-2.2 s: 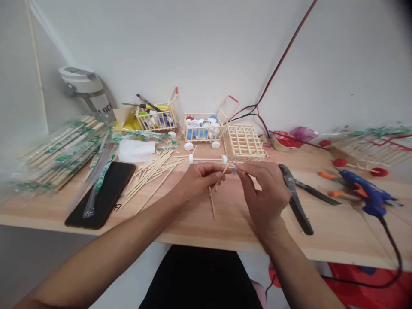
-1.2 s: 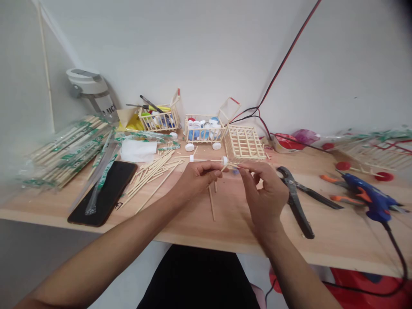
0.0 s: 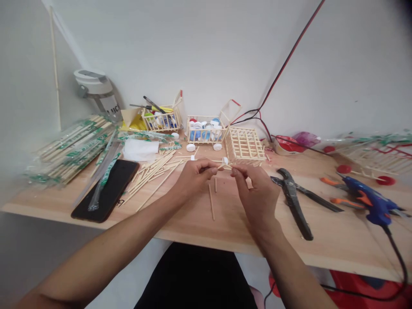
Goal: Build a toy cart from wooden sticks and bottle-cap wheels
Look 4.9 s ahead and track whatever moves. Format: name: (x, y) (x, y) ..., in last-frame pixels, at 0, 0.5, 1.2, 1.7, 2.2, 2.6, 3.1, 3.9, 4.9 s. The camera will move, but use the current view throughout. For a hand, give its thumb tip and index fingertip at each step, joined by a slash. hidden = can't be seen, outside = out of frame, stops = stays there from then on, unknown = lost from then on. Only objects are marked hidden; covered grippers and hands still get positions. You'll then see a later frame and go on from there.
left hand: (219, 170)/(224, 169) (220, 170)/(218, 168) (222, 174)/(221, 174) (217, 168)/(216, 167) stops
right hand: (236, 170)/(232, 168) (233, 170)/(232, 167) (232, 171)/(230, 170) (238, 169)/(233, 168) (237, 169)/(231, 174) (237, 168)/(231, 174) (237, 168)/(230, 177) stops

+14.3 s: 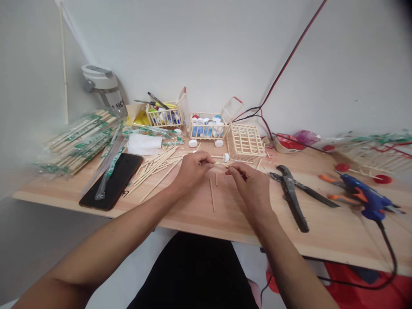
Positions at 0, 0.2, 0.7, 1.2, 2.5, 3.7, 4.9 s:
short wooden stick: (214, 163) (214, 163) (225, 149) (239, 110) (225, 78) (222, 87) (223, 87)
short wooden stick: (232, 168) (232, 168) (247, 154) (263, 116) (248, 81) (244, 91) (244, 91)
left hand: (212, 165)/(215, 166) (212, 164)/(215, 165) (225, 149)/(229, 152) (239, 110)/(243, 112) (225, 80)/(229, 82) (220, 89)/(224, 90) (220, 90)/(223, 91)
right hand: (231, 169)/(227, 171) (231, 169)/(227, 171) (249, 155)/(243, 155) (266, 115)/(255, 117) (251, 80)/(242, 88) (243, 89)/(236, 96) (242, 90)/(235, 98)

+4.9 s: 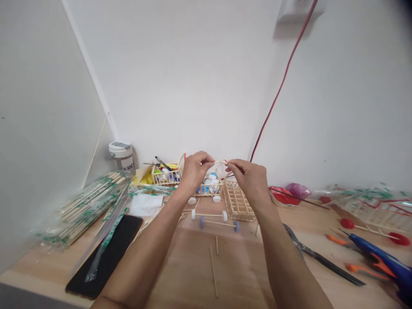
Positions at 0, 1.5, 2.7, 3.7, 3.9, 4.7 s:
short wooden stick: (215, 162) (215, 163) (215, 163) (211, 194) (213, 200) (211, 203)
short wooden stick: (231, 165) (231, 165) (231, 166) (229, 197) (228, 203) (226, 206)
left hand: (213, 164)/(215, 165) (213, 164)/(215, 166) (212, 164)/(215, 165) (212, 194)/(218, 193) (212, 201)/(217, 201) (210, 204)/(216, 204)
right hand: (230, 164)/(225, 169) (229, 165)/(224, 169) (230, 167)/(225, 163) (231, 198)/(227, 200) (230, 204)/(226, 206) (227, 207)/(223, 209)

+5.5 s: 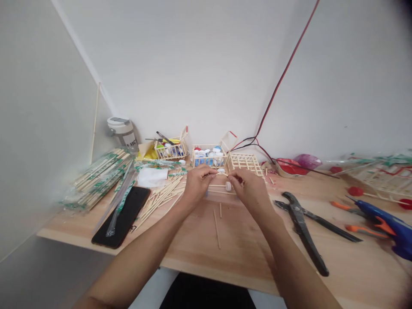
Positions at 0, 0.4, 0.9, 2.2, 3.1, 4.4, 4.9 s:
right hand: (231, 177)/(229, 180) (231, 178)/(230, 182) (232, 179)/(230, 183) (232, 180)/(231, 186) (234, 181)/(232, 188) stops

